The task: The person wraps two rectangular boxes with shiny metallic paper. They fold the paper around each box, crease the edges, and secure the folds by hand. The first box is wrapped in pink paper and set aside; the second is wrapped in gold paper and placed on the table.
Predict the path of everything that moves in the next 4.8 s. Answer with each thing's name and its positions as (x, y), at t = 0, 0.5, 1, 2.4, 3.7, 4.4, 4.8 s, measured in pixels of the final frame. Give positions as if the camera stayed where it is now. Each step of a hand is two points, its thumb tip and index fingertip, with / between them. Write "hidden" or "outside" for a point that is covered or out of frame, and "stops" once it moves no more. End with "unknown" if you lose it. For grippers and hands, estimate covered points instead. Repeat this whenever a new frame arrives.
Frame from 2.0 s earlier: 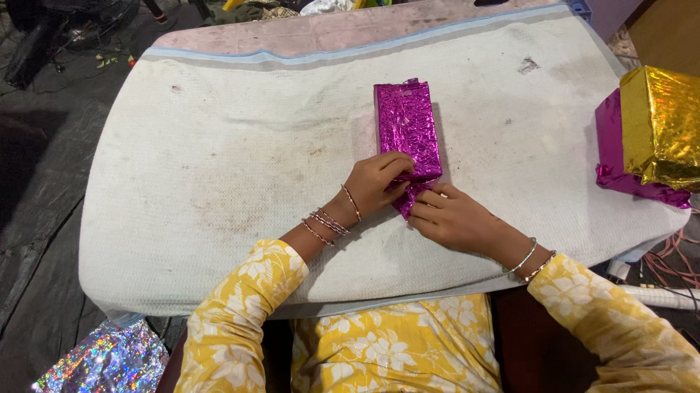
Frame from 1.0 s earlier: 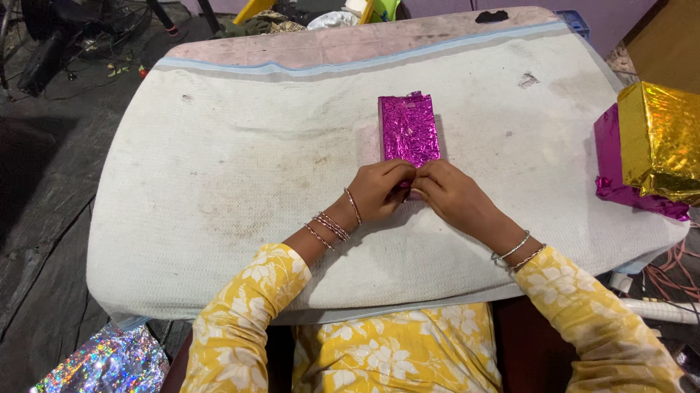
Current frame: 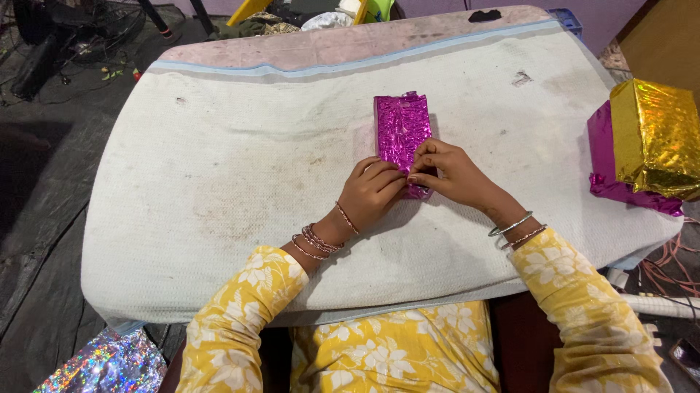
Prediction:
pink foil-wrapped box: (402, 141) (405, 143) (409, 143) (423, 139) (345, 120) (376, 140) (439, 138)
left hand: (402, 191)/(404, 180) (400, 191)/(401, 187) (401, 190)/(400, 187) (366, 153)/(355, 136) (343, 143)/(329, 120) (375, 167)/(359, 129) (374, 162)/(363, 129)
right hand: (412, 180)/(412, 173) (411, 178)/(412, 172) (411, 178)/(420, 158) (404, 169)/(458, 154) (387, 191)/(428, 158) (373, 198)/(431, 160) (393, 189)/(465, 153)

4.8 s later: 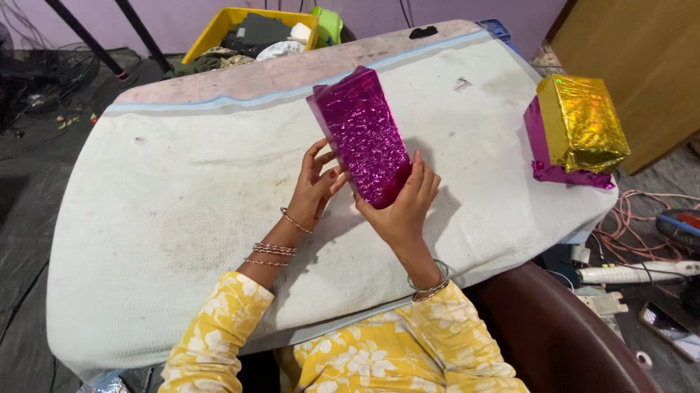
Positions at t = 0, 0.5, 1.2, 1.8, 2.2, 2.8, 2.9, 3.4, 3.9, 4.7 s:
pink foil-wrapped box: (362, 136) (640, 74) (597, 89) (544, 93) stops
left hand: (337, 170)/(325, 141) (302, 150)/(290, 138) (308, 155)/(293, 142) (316, 158)/(304, 142) (337, 163)/(323, 145) (367, 208)/(360, 177) (368, 207)/(360, 172) (79, 249)/(15, 237) outside outside
right hand: (358, 193)/(417, 153) (606, 112)/outside (586, 113)/(689, 86) (393, 187)/(444, 144) (380, 216)/(399, 182) (381, 215)/(396, 184) (381, 215)/(397, 184) (384, 213)/(398, 181) (373, 216)/(383, 186) (385, 215)/(394, 188)

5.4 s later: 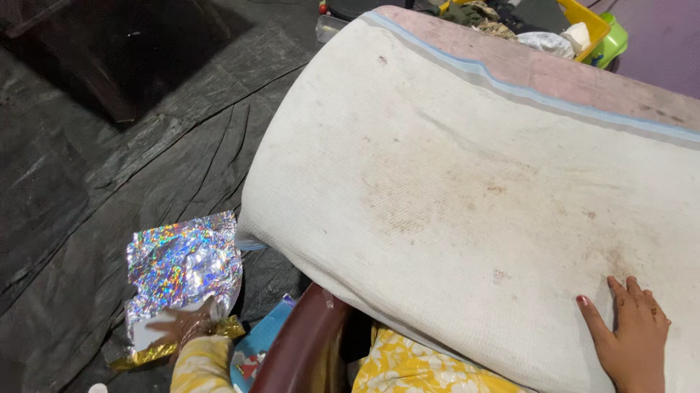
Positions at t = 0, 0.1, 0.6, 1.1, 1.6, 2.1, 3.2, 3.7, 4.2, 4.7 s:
white cardboard box: (170, 330) (157, 337) (185, 329) (68, 312) (87, 74) hidden (499, 161) (538, 91) (468, 171) (474, 202)
gold and silver holographic wrapping sheet: (184, 278) (179, 288) (195, 293) (151, 296) (156, 151) (428, 51) (606, 262) (622, 171) (597, 248) (539, 269)
left hand: (209, 273)/(192, 272) (211, 269)/(195, 267) (220, 259)/(207, 257) (226, 236)/(217, 233) (260, 155)/(255, 146) (424, 83)/(425, 81) (422, 147)/(460, 139) (475, 49)/(517, 31) (444, 146)/(443, 157) (469, 195)/(435, 154)
right hand: (581, 301)/(616, 288) (577, 304)/(611, 289) (579, 305)/(611, 285) (575, 310)/(605, 292) (568, 305)/(605, 281) (484, 331)/(487, 291) (678, 309)/(683, 288) outside (661, 347)/outside (629, 364)/outside

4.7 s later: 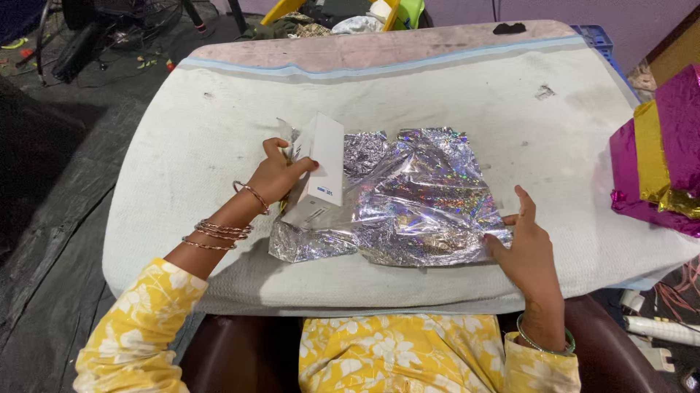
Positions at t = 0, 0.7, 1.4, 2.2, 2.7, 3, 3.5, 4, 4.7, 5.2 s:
white cardboard box: (317, 169) (340, 175) (342, 182) (345, 183) (345, 179) (348, 165) (350, 135) (337, 138) (338, 141) (346, 144)
gold and silver holographic wrapping sheet: (388, 199) (398, 198) (398, 207) (400, 217) (395, 223) (371, 232) (345, 198) (339, 204) (344, 201) (356, 206)
left hand: (313, 165)/(279, 145) (336, 221)/(295, 154) (280, 261)/(265, 201) (365, 207)/(348, 138) (363, 213)/(365, 139) (330, 196)/(369, 120) (335, 158)/(347, 129) (319, 158)/(333, 135) (327, 157)/(336, 138) (371, 178)/(368, 146)
right hand: (482, 239)/(520, 186) (503, 246)/(537, 202) (507, 259)/(541, 209) (513, 258)/(554, 215) (500, 249)/(534, 193) (462, 239)/(455, 173) (403, 310)/(366, 240) (417, 316)/(368, 252) (421, 315)/(373, 255) (436, 328)/(409, 270)

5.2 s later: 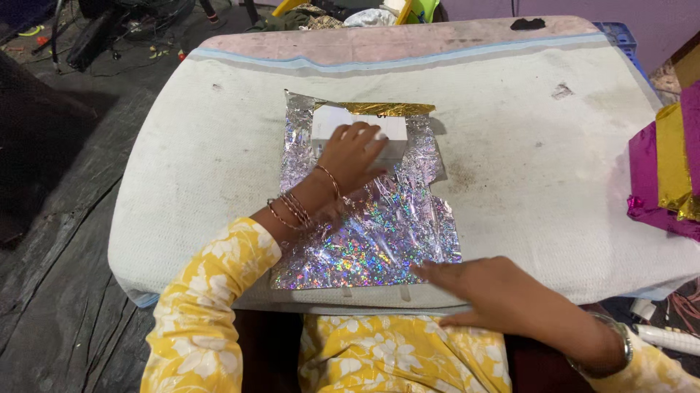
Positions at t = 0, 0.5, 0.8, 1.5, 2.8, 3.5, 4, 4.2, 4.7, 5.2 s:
white cardboard box: (360, 132) (360, 132) (360, 132) (367, 134) (373, 179) hidden hidden hidden hidden hidden
gold and silver holographic wrapping sheet: (366, 199) (366, 199) (378, 204) (379, 203) (380, 201) (381, 213) (385, 221) (385, 218) stops
left hand: (386, 172)/(384, 139) (411, 275)/(425, 226) (422, 297)/(444, 251) (423, 311)/(445, 258) (422, 316)/(446, 260) (426, 319)/(444, 268) (311, 247)/(285, 187) (314, 246)/(291, 185) (301, 221)/(284, 176) (277, 215)/(281, 185)
right hand: (448, 328)/(422, 268) (470, 299)/(456, 236) (471, 239)/(456, 189) (383, 155)/(370, 114) (385, 179)/(370, 150) (393, 235)/(370, 214) (389, 237)/(377, 186) (387, 226)/(366, 164) (390, 217)/(365, 160) (389, 227)/(370, 168)

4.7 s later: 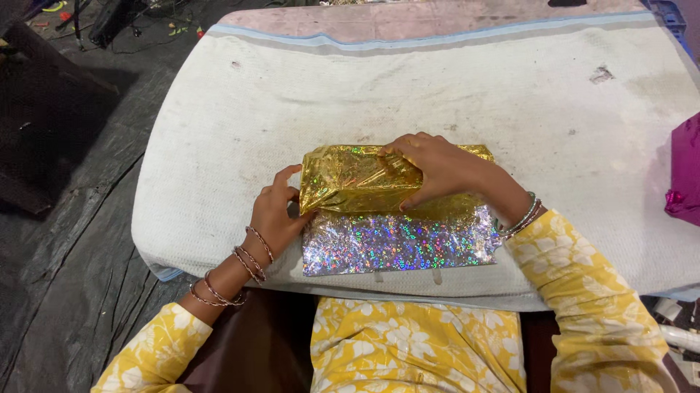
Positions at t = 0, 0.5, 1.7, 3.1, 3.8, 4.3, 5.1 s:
left hand: (315, 212)/(300, 165) (292, 204)/(297, 174) (305, 218)/(322, 186) (307, 216)/(303, 213) (417, 309)/(449, 253) (414, 316)/(449, 253) (412, 320)/(452, 258)
right hand: (407, 210)/(383, 151) (405, 221)/(388, 160) (414, 222)/(400, 157) (417, 225)/(397, 158) (390, 226)/(379, 145) (394, 213)/(384, 133) (419, 210)/(398, 133)

